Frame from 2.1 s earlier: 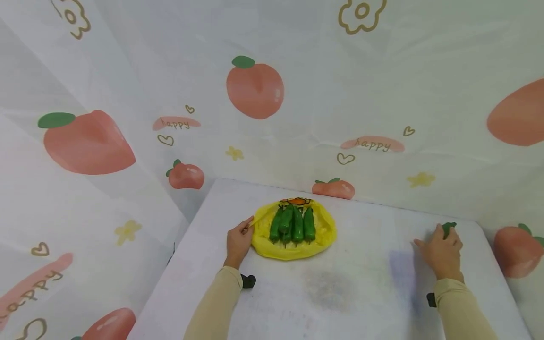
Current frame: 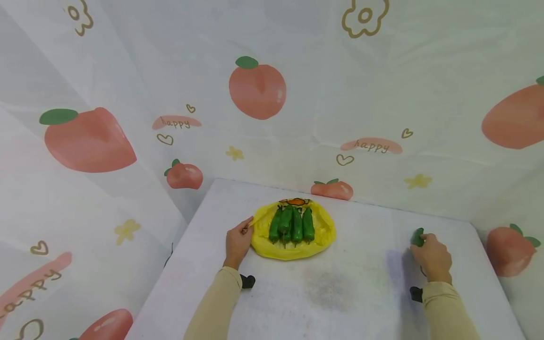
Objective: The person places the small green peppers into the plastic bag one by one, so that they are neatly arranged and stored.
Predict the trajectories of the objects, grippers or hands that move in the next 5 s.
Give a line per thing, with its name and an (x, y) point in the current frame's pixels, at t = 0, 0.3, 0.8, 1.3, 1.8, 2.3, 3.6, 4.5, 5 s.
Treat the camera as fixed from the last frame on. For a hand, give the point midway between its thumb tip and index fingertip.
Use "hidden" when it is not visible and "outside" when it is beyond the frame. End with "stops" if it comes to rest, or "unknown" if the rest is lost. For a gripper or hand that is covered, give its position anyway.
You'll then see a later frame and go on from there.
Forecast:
small green pepper: (418, 243) (413, 243) (402, 245) (393, 242) (387, 237) (379, 233) (350, 223) (326, 219) (317, 216)
right hand: (421, 243) (415, 241) (404, 238) (396, 236) (391, 231) (382, 227) (349, 218) (325, 214) (316, 212)

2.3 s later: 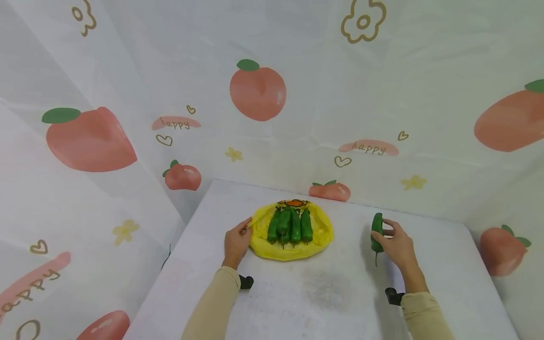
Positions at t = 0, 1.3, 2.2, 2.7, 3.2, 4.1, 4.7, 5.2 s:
small green pepper: (377, 233) (347, 223) (324, 219) (315, 216) (306, 218) (298, 222) stops
right hand: (379, 227) (347, 218) (323, 215) (314, 212) (304, 213) (296, 215) stops

